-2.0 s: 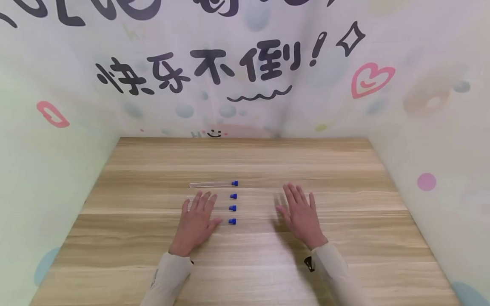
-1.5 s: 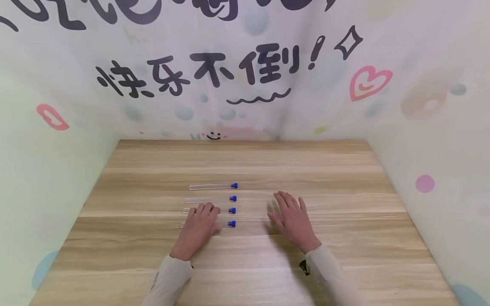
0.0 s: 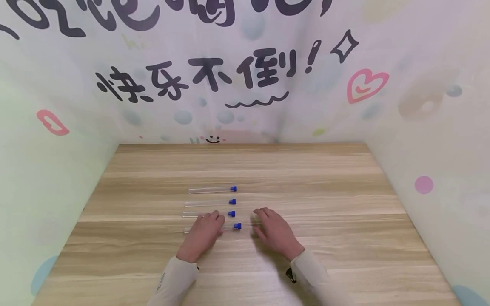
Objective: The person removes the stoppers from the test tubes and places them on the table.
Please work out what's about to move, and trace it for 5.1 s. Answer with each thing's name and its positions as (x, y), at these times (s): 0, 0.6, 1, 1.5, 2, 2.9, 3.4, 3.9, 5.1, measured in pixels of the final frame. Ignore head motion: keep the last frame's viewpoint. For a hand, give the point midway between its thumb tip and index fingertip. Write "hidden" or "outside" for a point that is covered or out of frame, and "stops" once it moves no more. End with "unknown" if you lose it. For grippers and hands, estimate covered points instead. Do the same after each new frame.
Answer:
clear test tube: (210, 229) (219, 229) (221, 229) (224, 229) (224, 229) (224, 227) (224, 229) (224, 227) (208, 228)
blue stopper: (237, 226) (248, 226) (250, 225) (253, 227) (253, 229) (253, 223) (253, 223) (254, 223) (283, 222)
left hand: (222, 228) (231, 228) (233, 227) (236, 228) (236, 228) (236, 225) (235, 227) (235, 225) (218, 229)
right hand: (253, 220) (248, 226) (247, 228) (249, 230) (250, 231) (251, 225) (251, 225) (251, 224) (280, 225)

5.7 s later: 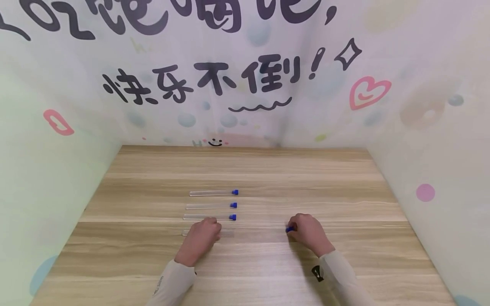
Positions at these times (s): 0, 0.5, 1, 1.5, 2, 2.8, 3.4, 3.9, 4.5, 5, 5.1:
clear test tube: (207, 218) (207, 218) (207, 218) (207, 218) (207, 218) (208, 218) (209, 217) (217, 215) (223, 213) stops
blue stopper: (233, 218) (233, 218) (233, 218) (233, 218) (233, 218) (233, 218) (235, 214) (243, 214) (250, 212) stops
left hand: (218, 235) (219, 233) (219, 213) (218, 214) (213, 217) (208, 217) (210, 213) (218, 213) (224, 213) stops
right hand: (288, 230) (284, 226) (280, 206) (275, 204) (266, 207) (256, 210) (252, 211) (248, 214) stops

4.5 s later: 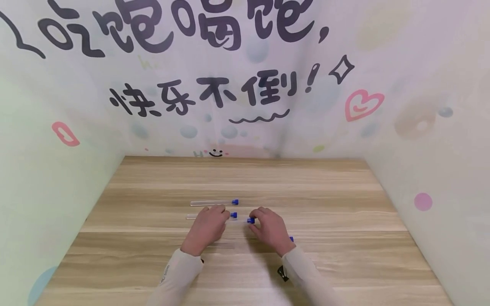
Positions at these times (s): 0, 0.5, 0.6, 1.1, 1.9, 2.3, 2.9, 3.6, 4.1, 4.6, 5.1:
clear test tube: (224, 221) (225, 220) (225, 220) (226, 223) (225, 222) (225, 222) (213, 219) (210, 221) (209, 224) stops
blue stopper: (250, 220) (251, 222) (252, 222) (253, 224) (254, 221) (255, 221) (271, 214) (290, 216) (288, 221) stops
left hand: (224, 221) (225, 219) (225, 219) (227, 221) (226, 220) (226, 221) (218, 219) (213, 220) (212, 223) stops
right hand: (248, 221) (249, 223) (249, 224) (251, 226) (252, 224) (252, 223) (269, 217) (288, 217) (287, 223) stops

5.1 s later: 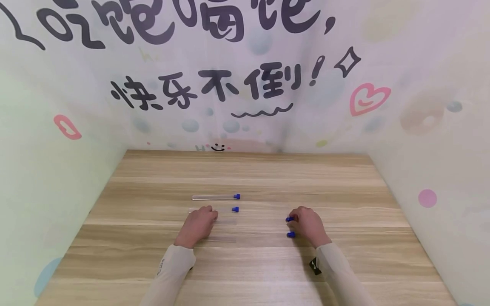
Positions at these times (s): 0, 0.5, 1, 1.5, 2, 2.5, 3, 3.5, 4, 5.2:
clear test tube: (211, 210) (211, 210) (211, 210) (211, 210) (211, 210) (212, 209) (219, 210) (223, 210) stops
blue stopper: (235, 209) (235, 209) (235, 209) (235, 209) (235, 209) (237, 209) (245, 209) (250, 208) (253, 209) (255, 208)
left hand: (213, 220) (212, 217) (209, 209) (205, 207) (206, 207) (208, 209) (216, 208) (220, 208) (223, 209) (223, 212)
right hand: (288, 222) (288, 217) (281, 209) (270, 209) (261, 209) (252, 209) (247, 210) (248, 210) (250, 211) (252, 210)

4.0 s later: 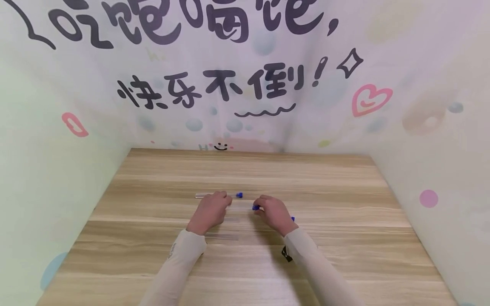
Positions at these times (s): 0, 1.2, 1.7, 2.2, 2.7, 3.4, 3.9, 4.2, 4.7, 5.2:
clear test tube: (229, 207) (230, 209) (229, 208) (226, 205) (221, 202) (216, 201) (214, 203) (213, 205) stops
blue stopper: (256, 207) (257, 206) (258, 205) (262, 202) (271, 198) (286, 198) (288, 200) (289, 203) (290, 205) hidden
left hand: (225, 206) (225, 210) (227, 213) (226, 207) (223, 205) (218, 202) (215, 203) (212, 205) (211, 206) (212, 201)
right hand: (253, 210) (255, 208) (256, 207) (259, 204) (269, 200) (282, 200) (286, 202) (287, 205) (288, 208) (285, 200)

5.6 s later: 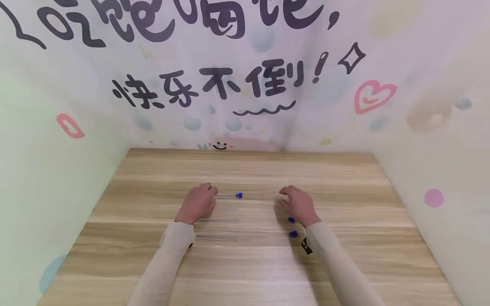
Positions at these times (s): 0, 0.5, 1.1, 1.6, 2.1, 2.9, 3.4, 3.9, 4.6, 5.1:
clear test tube: (216, 196) (216, 196) (216, 196) (216, 196) (217, 196) (228, 191) (234, 191) stops
blue stopper: (239, 196) (239, 196) (239, 196) (239, 196) (240, 194) (252, 191) (259, 191) (262, 191) stops
left hand: (213, 196) (213, 194) (212, 194) (209, 195) (210, 194) (220, 189) (226, 189) stops
right hand: (278, 198) (268, 195) (260, 197) (259, 196) (257, 196) (256, 194) (257, 193) (260, 193) stops

